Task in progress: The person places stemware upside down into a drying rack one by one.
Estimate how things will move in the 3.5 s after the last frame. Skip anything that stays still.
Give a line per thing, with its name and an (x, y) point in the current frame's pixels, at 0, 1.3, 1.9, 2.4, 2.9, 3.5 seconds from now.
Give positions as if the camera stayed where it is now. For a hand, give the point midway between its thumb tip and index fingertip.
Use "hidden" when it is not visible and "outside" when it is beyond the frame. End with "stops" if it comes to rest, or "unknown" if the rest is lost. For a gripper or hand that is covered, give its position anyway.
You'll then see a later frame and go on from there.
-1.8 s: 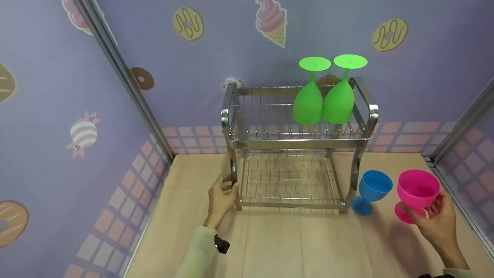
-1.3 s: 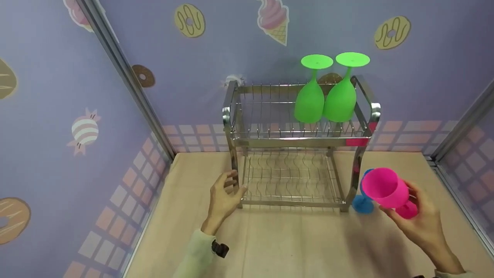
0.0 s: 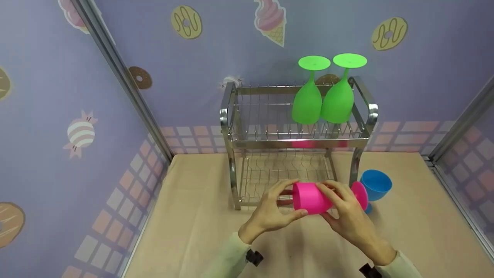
pink plastic wine glass: (320, 198) (322, 196) (324, 183) (308, 157) (297, 121) (277, 89)
left hand: (302, 192) (301, 198) (274, 188) (231, 177) stops
right hand: (314, 197) (323, 189) (323, 177) (306, 152) (290, 118) (270, 84)

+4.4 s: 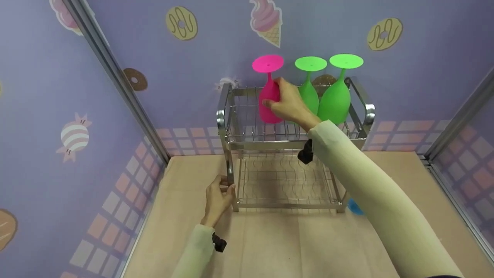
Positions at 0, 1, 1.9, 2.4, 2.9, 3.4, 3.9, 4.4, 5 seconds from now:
blue plastic wine glass: (356, 206) (356, 206) (356, 206) (356, 206) (356, 206) (356, 206) (356, 206) (356, 206) (364, 193)
right hand: (265, 91) (268, 91) (314, 113) (355, 136) (390, 155) (394, 176) (384, 188) (371, 189) (367, 187)

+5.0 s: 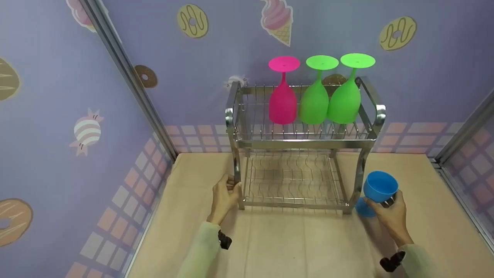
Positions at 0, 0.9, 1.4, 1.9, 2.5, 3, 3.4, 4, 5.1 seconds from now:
blue plastic wine glass: (377, 192) (383, 192) (360, 190) (346, 189) (330, 189) (325, 189) (322, 191) (319, 192) (325, 194)
left hand: (236, 180) (234, 174) (256, 177) (273, 183) (292, 184) (298, 185) (298, 187) (293, 186) (298, 192)
right hand: (375, 189) (380, 190) (358, 188) (338, 187) (322, 187) (313, 189) (313, 191) (326, 199) (324, 184)

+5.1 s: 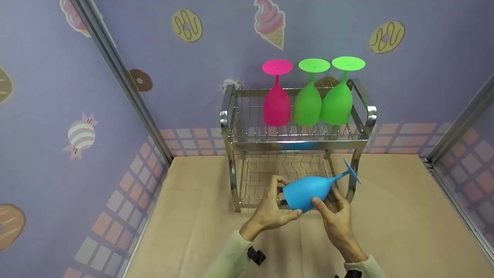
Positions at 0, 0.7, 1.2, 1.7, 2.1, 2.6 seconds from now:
blue plastic wine glass: (314, 189) (304, 177) (290, 166) (276, 143) (262, 117) (252, 93)
left hand: (293, 193) (257, 178) (234, 176) stops
right hand: (318, 185) (305, 174) (287, 161) (273, 139) (260, 113) (247, 89)

